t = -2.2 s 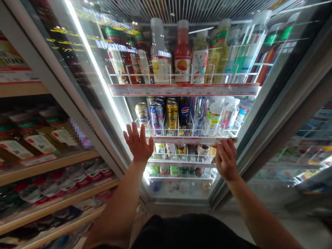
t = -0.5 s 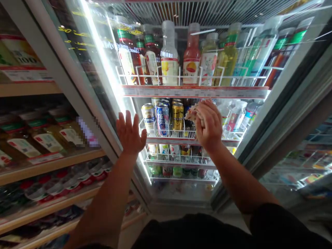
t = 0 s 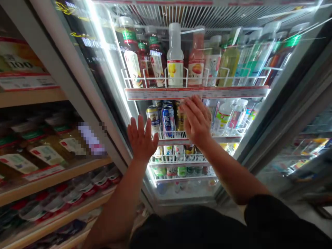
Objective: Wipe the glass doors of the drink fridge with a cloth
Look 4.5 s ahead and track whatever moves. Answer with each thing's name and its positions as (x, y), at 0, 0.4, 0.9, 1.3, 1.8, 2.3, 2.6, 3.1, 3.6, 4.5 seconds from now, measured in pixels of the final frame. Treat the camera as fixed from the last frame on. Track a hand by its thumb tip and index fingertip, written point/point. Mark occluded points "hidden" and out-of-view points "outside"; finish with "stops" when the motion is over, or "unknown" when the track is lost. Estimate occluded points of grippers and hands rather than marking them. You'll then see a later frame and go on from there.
beige patterned cleaning cloth: (195, 111) (188, 104) (176, 95) (189, 101) (202, 115) (212, 129) (233, 123) (251, 123) (257, 127) (222, 126)
left hand: (158, 134)/(150, 119) (158, 134)/(149, 120) (158, 134)/(150, 119) (158, 134)/(149, 119) (158, 134)/(149, 119) (158, 134)/(146, 118) (159, 134)/(146, 118) (161, 133)/(144, 118) (158, 139)/(143, 124) (156, 141)/(143, 125)
right hand: (187, 119)/(185, 106) (183, 114)/(176, 98) (169, 100)/(159, 86) (180, 107)/(170, 92) (194, 121)/(192, 107) (205, 133)/(202, 123) (226, 126)/(226, 114) (243, 127)/(250, 117) (251, 130)/(259, 120) (214, 133)/(217, 123)

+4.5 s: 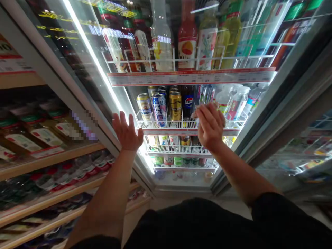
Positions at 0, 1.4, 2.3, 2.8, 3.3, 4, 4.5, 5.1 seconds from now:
beige patterned cleaning cloth: (206, 116) (178, 116) (219, 122) (229, 131) (225, 128) (208, 109) (181, 118) (161, 130)
right hand: (201, 124)/(199, 112) (169, 124)/(161, 114) (212, 127)/(210, 118) (224, 133)/(226, 124) (222, 128)/(221, 119) (203, 117)/(199, 102) (177, 126)/(167, 114) (154, 135)/(146, 130)

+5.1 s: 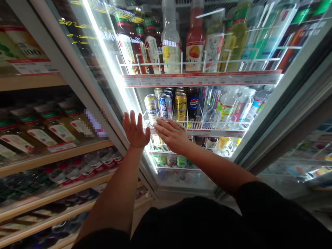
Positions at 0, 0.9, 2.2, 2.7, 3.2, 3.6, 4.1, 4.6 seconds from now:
beige patterned cleaning cloth: (167, 129) (178, 132) (226, 137) (237, 110) (215, 77) (177, 85) (163, 89) (173, 46)
left hand: (149, 129)/(140, 114) (150, 128)/(140, 113) (149, 128)/(139, 112) (150, 127)/(140, 113) (144, 113)/(140, 98) (147, 101)/(143, 76) (170, 103)/(178, 91) (190, 72)/(197, 39)
right hand: (161, 134)/(153, 129) (175, 137)/(164, 132) (222, 138)/(222, 129) (233, 112)/(233, 97) (204, 85)/(192, 69) (176, 97)/(168, 62) (206, 78)/(206, 47) (212, 80)/(213, 48)

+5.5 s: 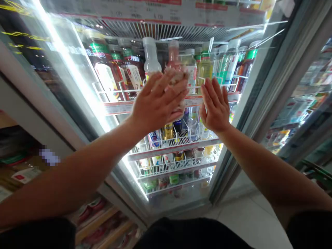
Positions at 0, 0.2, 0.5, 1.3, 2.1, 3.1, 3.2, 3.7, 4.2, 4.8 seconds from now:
beige patterned cleaning cloth: (170, 86) (150, 49) (152, 58) (161, 119) (110, 109) (147, 81) (168, 104) (189, 82) (186, 96) (160, 67)
left hand: (183, 112)/(189, 90) (165, 87)/(170, 51) (151, 82)/(164, 50) (160, 126)/(175, 118) (125, 126)/(115, 101) (158, 99)/(162, 72) (172, 114)/(185, 97) (194, 91)/(205, 78) (195, 106)/(206, 91) (170, 91)/(182, 76)
right hand: (201, 104)/(197, 83) (202, 104)/(197, 83) (202, 104)/(197, 83) (202, 104)/(196, 83) (203, 102)/(203, 79) (207, 100)/(204, 80) (206, 100)/(203, 80) (208, 98)/(215, 75) (209, 98)/(213, 76) (210, 99)/(212, 78)

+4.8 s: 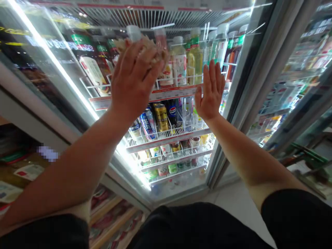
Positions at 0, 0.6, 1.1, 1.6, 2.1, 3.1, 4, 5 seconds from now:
beige patterned cleaning cloth: (144, 58) (131, 76) (129, 111) (125, 126) (133, 120) (158, 73) (158, 58) (95, 88)
left hand: (157, 82)/(167, 66) (141, 96)/(153, 80) (137, 120)/(147, 108) (130, 135)/(142, 126) (137, 129)/(151, 121) (165, 91)/(177, 76) (165, 75)/(173, 58) (119, 111)/(116, 88)

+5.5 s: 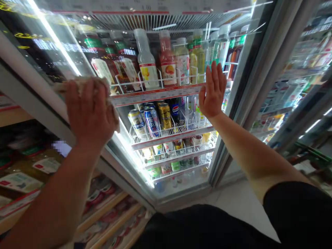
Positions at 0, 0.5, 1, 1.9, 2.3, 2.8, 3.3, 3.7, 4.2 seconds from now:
beige patterned cleaning cloth: (91, 94) (105, 70) (185, 68) (207, 62) (202, 61) (224, 52) (215, 55) (207, 49) (198, 62)
left hand: (117, 114)/(107, 89) (127, 90)/(120, 64) (185, 91)/(191, 59) (161, 95)/(160, 69) (161, 95)/(160, 70) (160, 95)/(159, 71) (160, 100)/(159, 71) (161, 95)/(159, 71) (161, 95)/(157, 71)
right hand: (202, 88)/(202, 68) (203, 91)/(203, 69) (181, 108)/(174, 90) (198, 80)/(195, 59) (193, 78)/(190, 61) (211, 69)/(216, 49) (202, 71)/(207, 52) (193, 68)/(195, 46) (189, 80)/(184, 59)

